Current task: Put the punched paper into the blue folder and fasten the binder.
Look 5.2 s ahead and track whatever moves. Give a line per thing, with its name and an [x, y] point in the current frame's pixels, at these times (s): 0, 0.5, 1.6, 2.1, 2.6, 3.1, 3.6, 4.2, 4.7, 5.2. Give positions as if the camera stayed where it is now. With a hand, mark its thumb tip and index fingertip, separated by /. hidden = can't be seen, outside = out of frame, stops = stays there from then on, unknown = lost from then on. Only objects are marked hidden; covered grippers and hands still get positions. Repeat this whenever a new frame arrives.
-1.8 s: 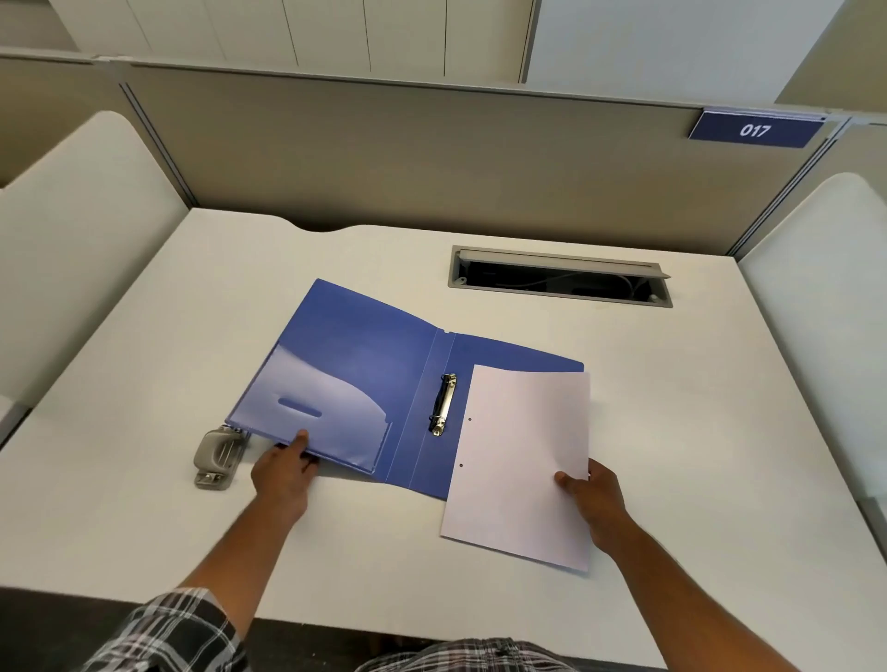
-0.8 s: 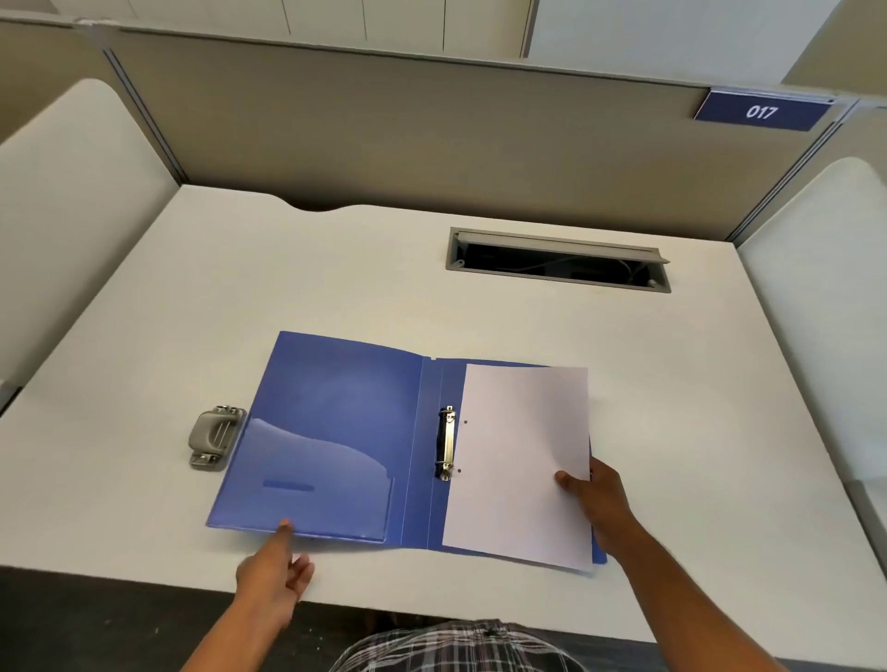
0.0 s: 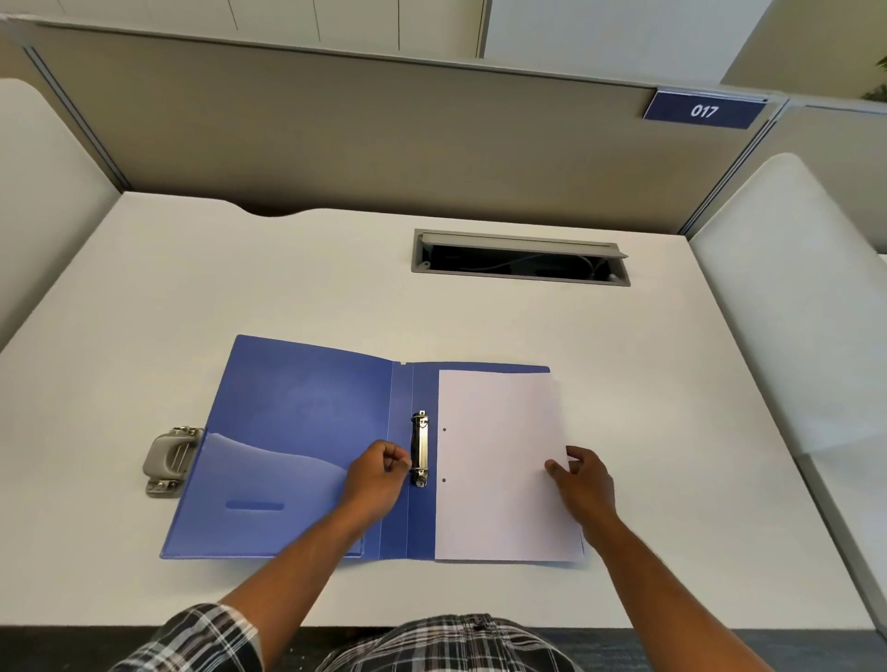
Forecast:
stack of punched white paper: [503, 461] [501, 464] [501, 464] [501, 464] [505, 468] [503, 471] [506, 476] [503, 458] [487, 451] [490, 459]
left hand: [405, 457]/[405, 457] [410, 461]/[415, 461] [410, 469]/[415, 480] [407, 471]/[410, 473] [432, 501]/[441, 476] [432, 510]/[438, 475] [433, 518]/[436, 475] [399, 439]/[406, 434] [412, 419]/[415, 429] [419, 421]/[417, 420]
right hand: [551, 463]/[564, 453] [469, 467]/[467, 466] [430, 467]/[429, 481] [439, 466]/[434, 471] [542, 470]/[554, 458] [543, 466]/[565, 468] [540, 490]/[552, 470] [542, 477]/[549, 453] [523, 461]/[535, 437] [526, 463]/[542, 441]

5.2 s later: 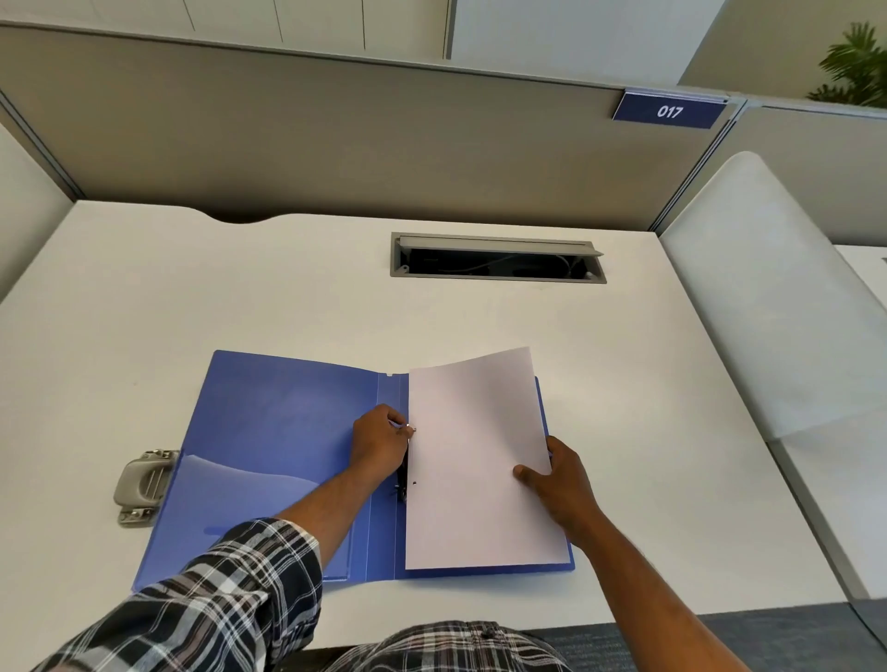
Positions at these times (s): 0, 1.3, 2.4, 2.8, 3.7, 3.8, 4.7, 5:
blue ring binder folder: [384, 467] [384, 467] [384, 467] [384, 467] [384, 467] [384, 467] [384, 467] [391, 496]
left hand: [407, 429]/[404, 429] [410, 487]/[400, 492] [424, 505]/[412, 507] [425, 508]/[415, 507] [413, 509]/[414, 494] [409, 509]/[411, 497] [403, 498]/[411, 503] [402, 498]/[408, 508]
right hand: [516, 466]/[530, 442] [515, 476]/[526, 451] [521, 489]/[527, 458] [524, 481]/[533, 454] [552, 477]/[557, 472] [554, 480]/[557, 473] [437, 493]/[435, 491] [434, 499]/[430, 505]

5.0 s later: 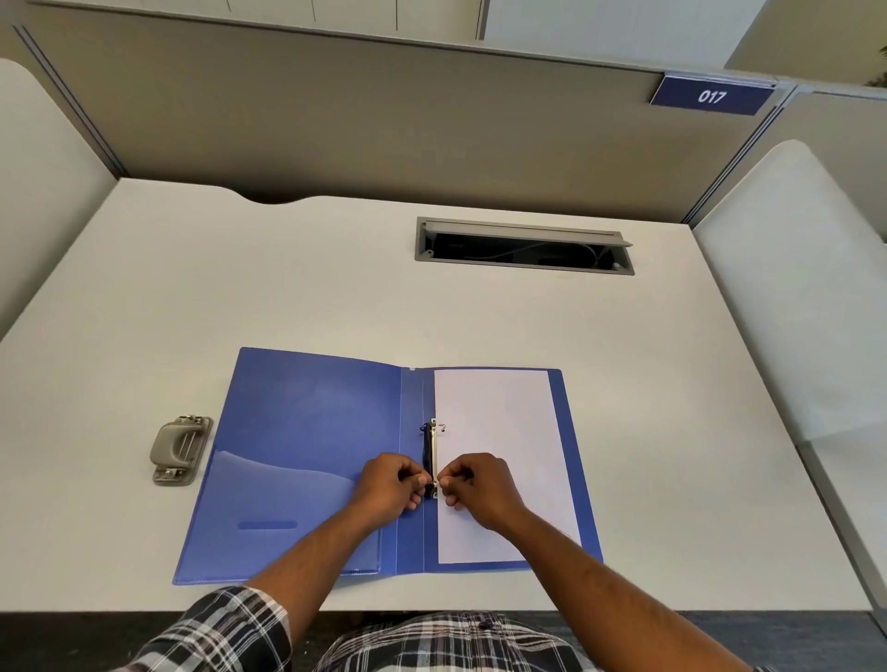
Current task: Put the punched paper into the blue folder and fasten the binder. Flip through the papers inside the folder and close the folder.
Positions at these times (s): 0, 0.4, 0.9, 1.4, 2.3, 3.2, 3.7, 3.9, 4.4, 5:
blue ring binder folder: [410, 464] [410, 464] [410, 460] [413, 424] [395, 412] stops
stack of punched white paper: [502, 461] [502, 461] [502, 461] [502, 461] [502, 461] [473, 389] [480, 391] [476, 388] [458, 390] [412, 408]
left hand: [418, 476]/[424, 485] [421, 476]/[425, 485] [431, 467]/[434, 479] [427, 444]/[431, 431] [443, 481]/[431, 430] [438, 487]/[430, 433] [437, 486]/[430, 434] [437, 472]/[426, 428] [395, 376]/[383, 374] [300, 423]/[279, 423]
right hand: [450, 478]/[445, 484] [443, 478]/[445, 484] [439, 468]/[440, 479] [462, 446]/[465, 429] [492, 447]/[512, 413] [548, 424]/[558, 421] [561, 434]/[561, 426] [555, 434]/[555, 429] [397, 503]/[410, 469] [505, 442]/[555, 432]

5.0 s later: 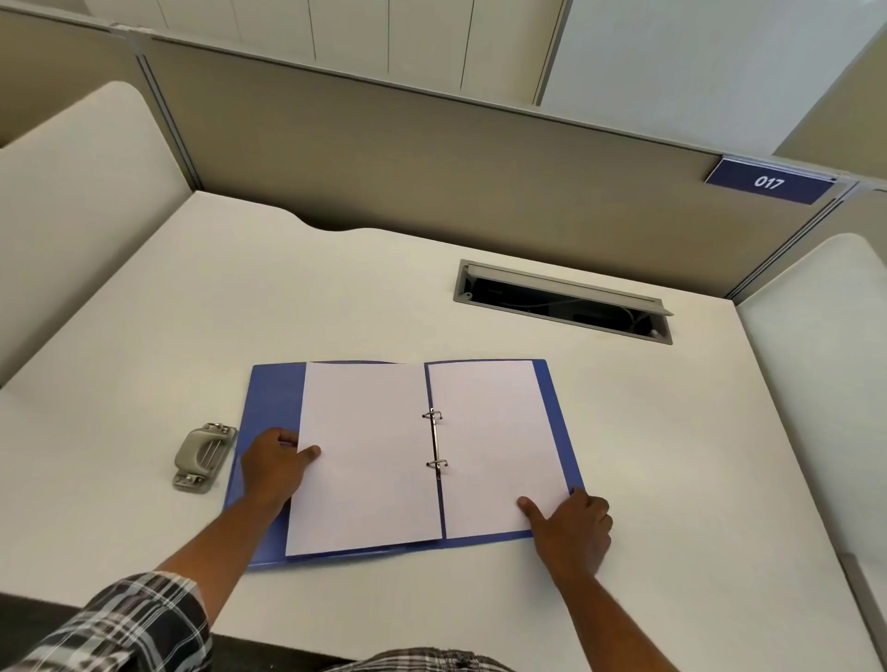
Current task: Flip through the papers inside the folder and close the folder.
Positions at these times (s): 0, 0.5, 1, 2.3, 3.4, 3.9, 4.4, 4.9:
stack of punched white paper: [434, 450] [434, 450] [445, 453] [465, 451] [436, 456] stops
left hand: [321, 448]/[301, 444] [337, 445]/[317, 417] [406, 468]/[400, 450] [443, 429]/[409, 425] [351, 428]/[345, 427] [391, 411]/[376, 401] [321, 439]/[309, 445] [314, 457]/[298, 449]
right hand: [522, 501]/[575, 499] [549, 498]/[569, 496] [570, 504]/[579, 492] [490, 486]/[517, 461] [544, 474]/[546, 467] [414, 499]/[410, 477] [528, 495]/[574, 493] [527, 500]/[568, 493]

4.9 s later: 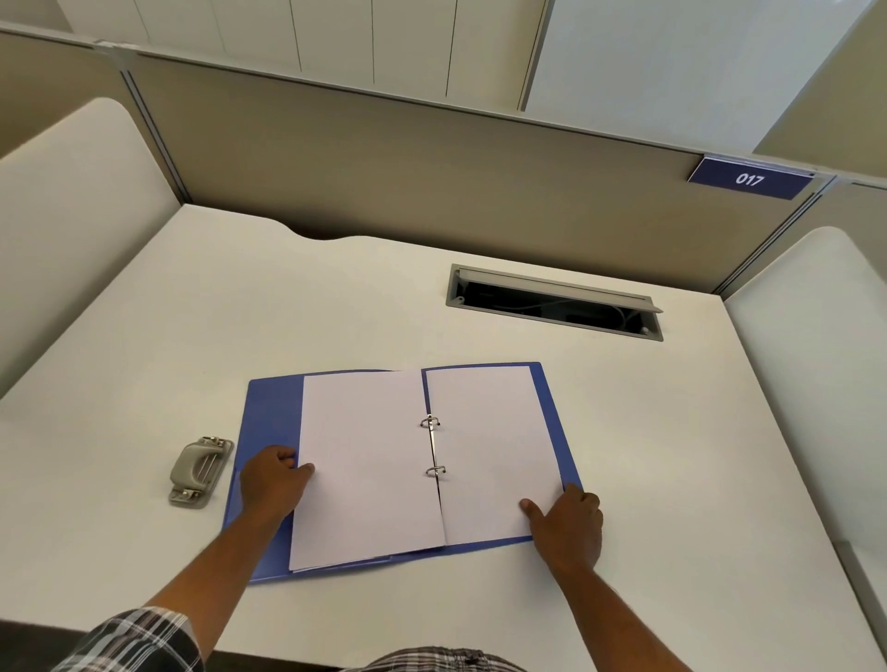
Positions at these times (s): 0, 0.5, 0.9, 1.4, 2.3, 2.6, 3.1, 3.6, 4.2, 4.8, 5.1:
blue ring binder folder: [414, 459] [414, 459] [414, 459] [414, 459] [414, 459] [414, 459] [414, 459] [414, 459] [424, 463] [431, 463] [436, 461]
stack of punched white paper: [434, 456] [433, 455] [435, 456] [379, 461] [376, 466] [380, 464] [394, 432] [477, 435] [501, 457] [504, 464] [491, 470]
left hand: [312, 467]/[295, 459] [323, 476]/[304, 473] [327, 475]/[306, 478] [315, 464]/[299, 473] [311, 457]/[295, 470] [323, 451]/[317, 457] [378, 418]/[376, 403] [467, 415]/[466, 412] [463, 486]/[445, 446] [475, 481]/[452, 443] [474, 489]/[451, 444]
right hand: [526, 501]/[566, 492] [507, 499]/[563, 494] [517, 491]/[541, 489] [388, 474]/[408, 457] [401, 504]/[413, 475] [394, 510]/[412, 475] [350, 489]/[400, 435] [500, 482]/[522, 448] [548, 519]/[560, 504] [575, 518]/[577, 516] [578, 519]/[590, 509]

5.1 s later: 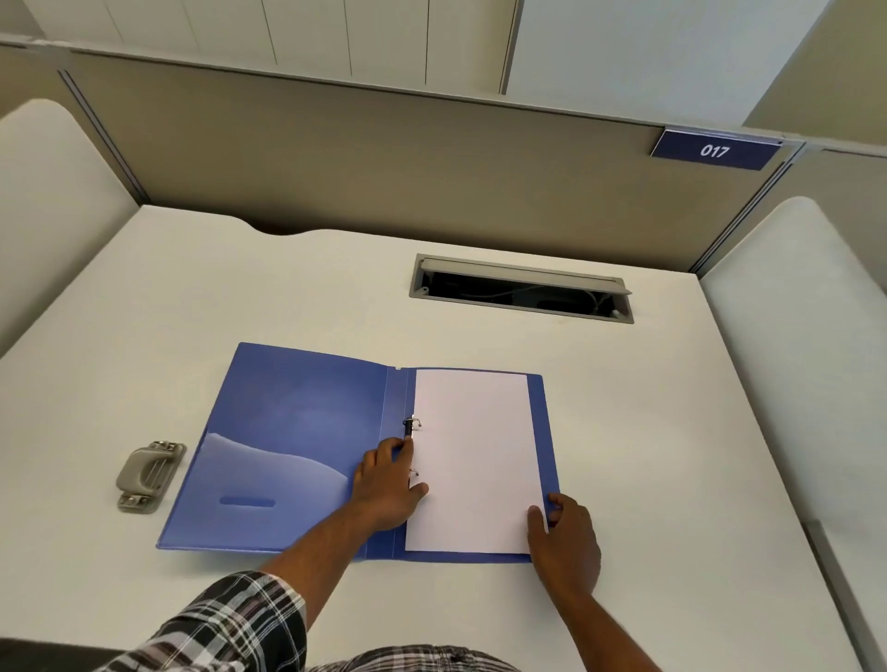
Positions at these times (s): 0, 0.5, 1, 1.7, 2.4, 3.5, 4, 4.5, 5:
blue ring binder folder: [392, 456] [385, 456] [352, 462] stops
left hand: [428, 483]/[407, 438] [401, 495]/[394, 441] [370, 496]/[363, 445] [348, 471]/[362, 416] [363, 439]/[367, 422] [361, 475]/[381, 409] [360, 473]/[385, 412] [355, 474]/[383, 411] [345, 477]/[372, 412]
right hand: [535, 509]/[549, 499] [524, 503]/[550, 500] [495, 521]/[519, 502] [373, 497]/[373, 490] [356, 495]/[363, 487] [377, 491]/[385, 447] [382, 497]/[387, 450] [389, 490]/[387, 448] [354, 505]/[391, 457]

